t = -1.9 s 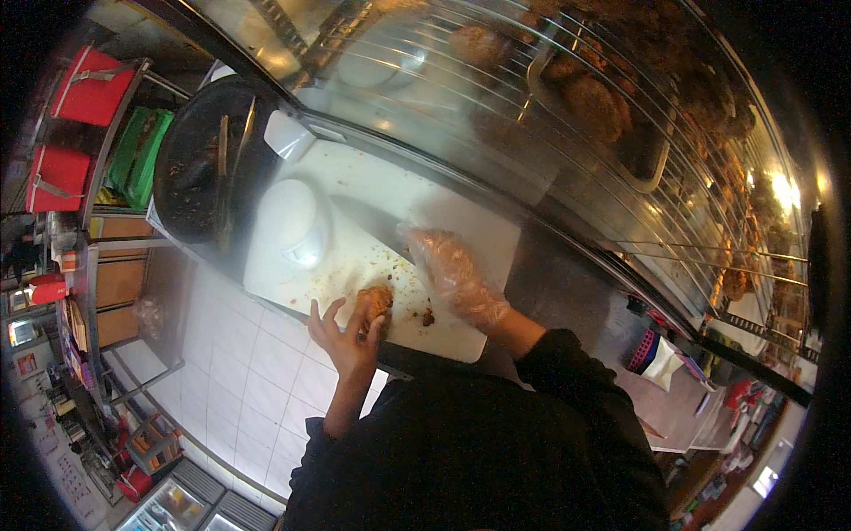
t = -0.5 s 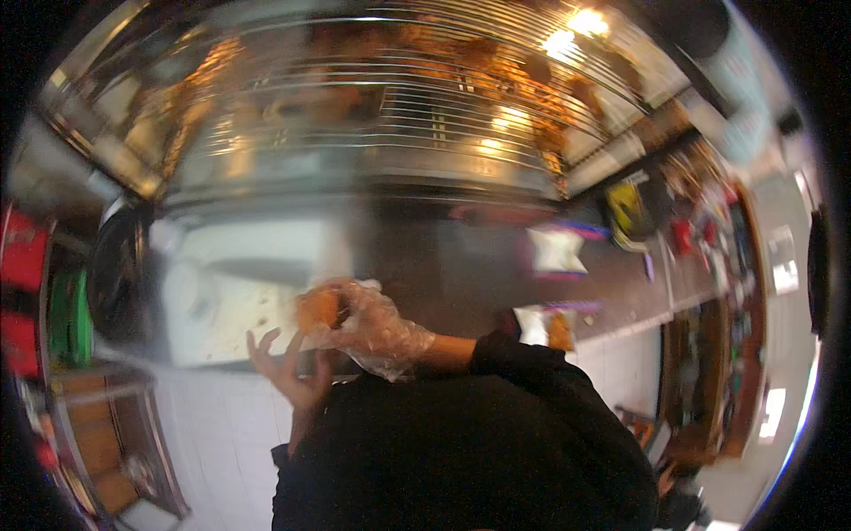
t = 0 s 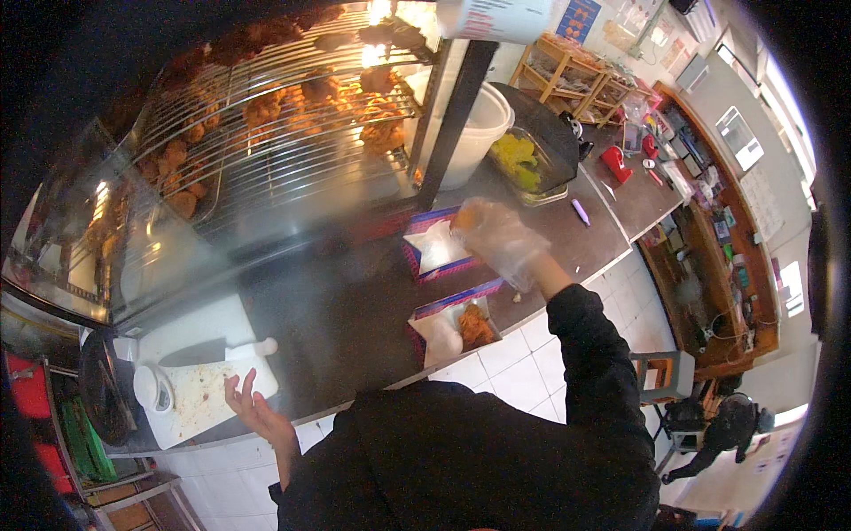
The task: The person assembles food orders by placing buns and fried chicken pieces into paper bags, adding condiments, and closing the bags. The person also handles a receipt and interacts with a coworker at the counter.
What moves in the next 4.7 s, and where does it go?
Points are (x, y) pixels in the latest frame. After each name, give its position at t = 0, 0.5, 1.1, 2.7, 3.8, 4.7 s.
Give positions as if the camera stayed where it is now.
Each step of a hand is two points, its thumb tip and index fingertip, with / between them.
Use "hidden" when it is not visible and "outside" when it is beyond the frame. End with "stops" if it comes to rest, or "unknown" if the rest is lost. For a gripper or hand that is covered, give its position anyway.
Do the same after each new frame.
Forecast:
fried chicken piece: (467, 218) (443, 234) (459, 238) stops
left hand: (253, 393)/(251, 374) (294, 418)/(293, 403) (386, 365)/(348, 316) (277, 326)/(273, 303) (152, 316)/(140, 308) (161, 351)/(149, 345)
right hand: (458, 234)/(463, 225) (443, 243)/(441, 234) (457, 250)/(433, 230) (258, 316)/(269, 300) (249, 392)/(231, 353) (173, 269)/(139, 266)

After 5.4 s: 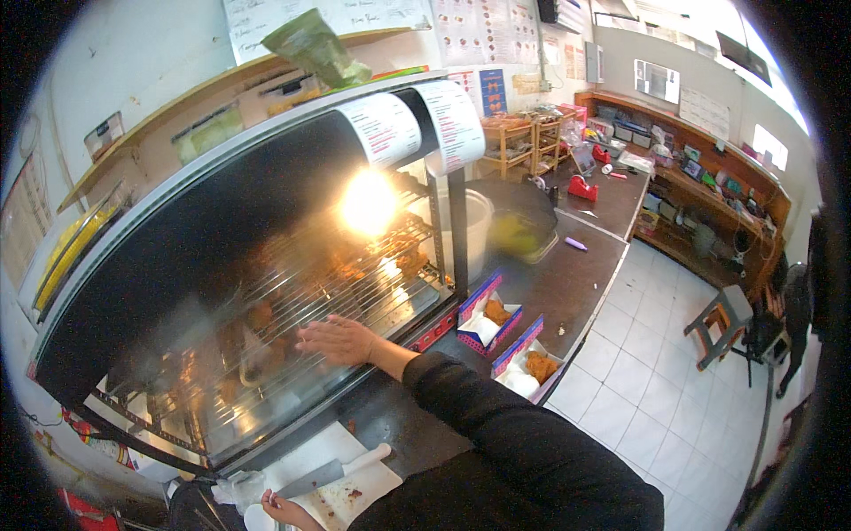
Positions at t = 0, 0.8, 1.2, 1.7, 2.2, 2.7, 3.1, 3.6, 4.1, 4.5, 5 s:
long paper receipt: (452, 126) (452, 126) (470, 237) (502, 288) (535, 270) (536, 253) (536, 246) (524, 263) (520, 287) (520, 287) (522, 272)
black mesh food cover: (519, 222) (519, 222) (519, 222) (519, 222) (519, 222) (519, 222) (500, 220) (503, 217) (506, 175) (469, 158) (473, 158)
sliding glass warmer door: (326, 312) (383, 265) stops
left hand: (271, 497)/(263, 492) (353, 462)/(346, 458) (502, 349)/(458, 321) (473, 270)/(467, 258) (483, 248)/(477, 241) (552, 242)/(534, 223) (543, 239)/(526, 227) (530, 255)/(517, 247) (522, 278)/(507, 271) (525, 277)/(509, 273) (529, 266)/(519, 265)
right hand: (324, 352)/(298, 343) (444, 256)/(442, 220) (489, 246)/(475, 220) (551, 310)/(541, 289) (574, 270)/(571, 270) (571, 266)/(563, 267) (540, 246)/(538, 251) (543, 232)/(544, 235) (543, 173)/(540, 175) (476, 117)/(469, 115) (535, 252)/(535, 251)

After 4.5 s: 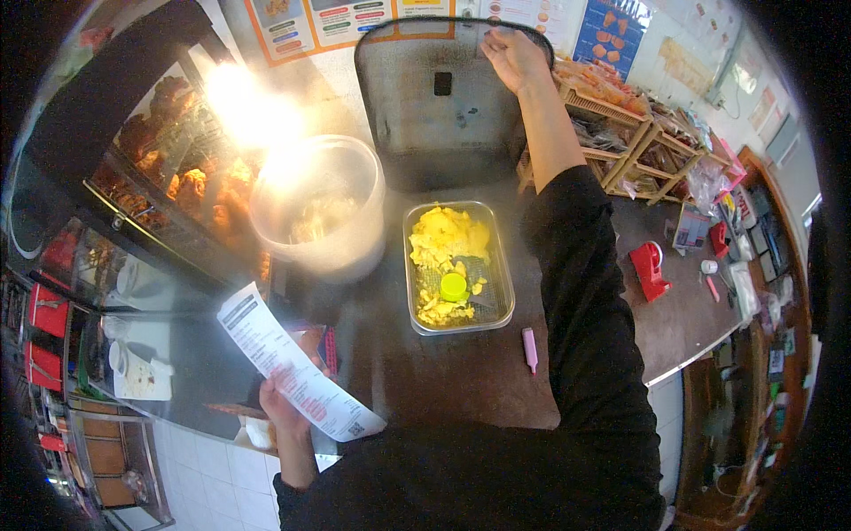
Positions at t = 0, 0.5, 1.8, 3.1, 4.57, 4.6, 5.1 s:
long paper receipt: (293, 369) (332, 349) (366, 355) (401, 348) stops
green measuring scoop: (453, 287) (453, 288) (440, 246) (459, 263) (419, 307) (418, 308) (434, 301)
left hand: (265, 379)/(298, 342) (318, 361)/(347, 335) (361, 351)/(379, 335) (398, 340)/(413, 328) stops
right hand: (498, 36)/(501, 30) (479, 303)/(483, 301) (458, 270)/(456, 262) (473, 280)/(474, 275) (431, 318)/(435, 315) (428, 325)/(432, 321) (452, 301)/(453, 304)

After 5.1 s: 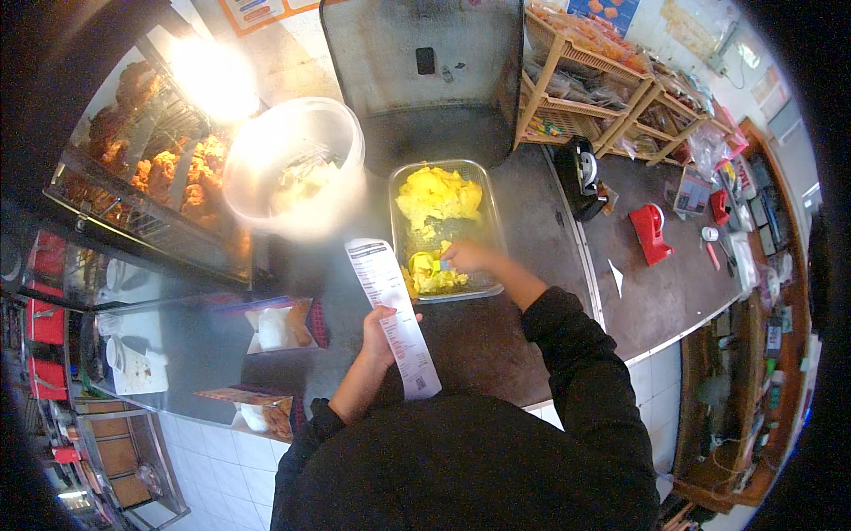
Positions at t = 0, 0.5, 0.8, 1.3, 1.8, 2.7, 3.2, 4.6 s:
long paper receipt: (394, 319) (391, 321) (393, 320) (391, 321) (204, 438) (218, 495) (208, 457) (207, 486)
green measuring scoop: (425, 265) (430, 260) (418, 280) (424, 270) (363, 293) (347, 297) (421, 203) (465, 227)
left hand: (389, 310)/(405, 293) (388, 312)/(402, 294) (387, 316)/(404, 295) (386, 316)/(399, 292) (203, 461)/(176, 390) (204, 515)/(180, 472) (192, 475)/(174, 430) (191, 505)/(170, 462)
right hand: (445, 264)/(446, 267) (448, 279)/(447, 274) (433, 302)/(434, 295) (447, 278)/(440, 279) (397, 303)/(385, 299) (375, 307)/(365, 305) (439, 232)/(436, 220) (462, 241)/(459, 233)

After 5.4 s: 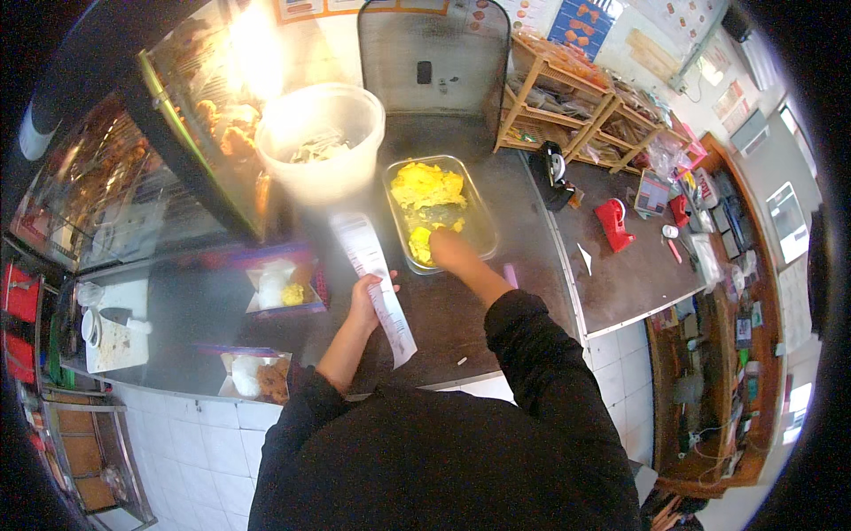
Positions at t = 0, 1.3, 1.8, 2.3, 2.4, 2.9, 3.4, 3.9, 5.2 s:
long paper receipt: (375, 287) (396, 288) (363, 290) (205, 510) outside (203, 525) (185, 516) (170, 481) (165, 463)
green measuring scoop: (423, 240) (422, 258) (430, 243) (350, 331) (296, 371) (268, 350) (263, 341) (264, 353) (254, 356)
left hand: (376, 279)/(386, 267) (391, 278)/(405, 267) (359, 286)/(369, 263) outside/(158, 492) outside/(178, 515) unknown
right hand: (436, 246)/(437, 247) (433, 272)/(435, 272) (451, 253)/(443, 249) (392, 326)/(374, 327) (335, 363)/(320, 363) (307, 356)/(288, 348) (309, 353)/(281, 344) (305, 360)/(285, 355) (287, 371)/(275, 365)

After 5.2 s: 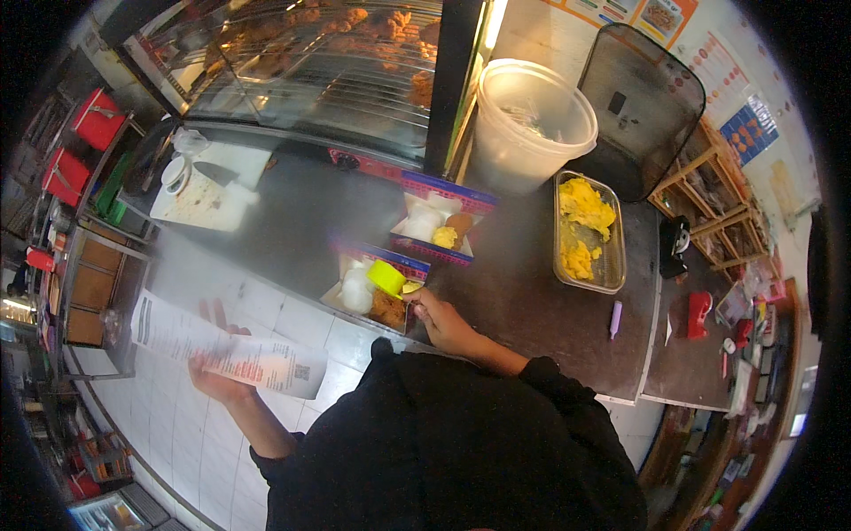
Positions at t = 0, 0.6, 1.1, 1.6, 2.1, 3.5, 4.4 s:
long paper receipt: (226, 350) (242, 315) (259, 286) (256, 297) (248, 330) (238, 391) (250, 380)
green measuring scoop: (387, 279) (596, 238) (577, 254) (571, 262) (566, 264) (399, 288) (560, 245)
left hand: (200, 356)/(202, 304) (212, 315)/(221, 264) (230, 282)/(239, 236) (225, 296)/(233, 246) (217, 335)/(220, 279) (206, 399)/(206, 345) (217, 386)/(220, 334)
right hand: (416, 307)/(405, 297) (600, 261)/(602, 252) (583, 274)/(586, 264) (576, 280)/(578, 273) (569, 278)/(572, 273) (438, 315)/(427, 301) (573, 273)/(569, 267)

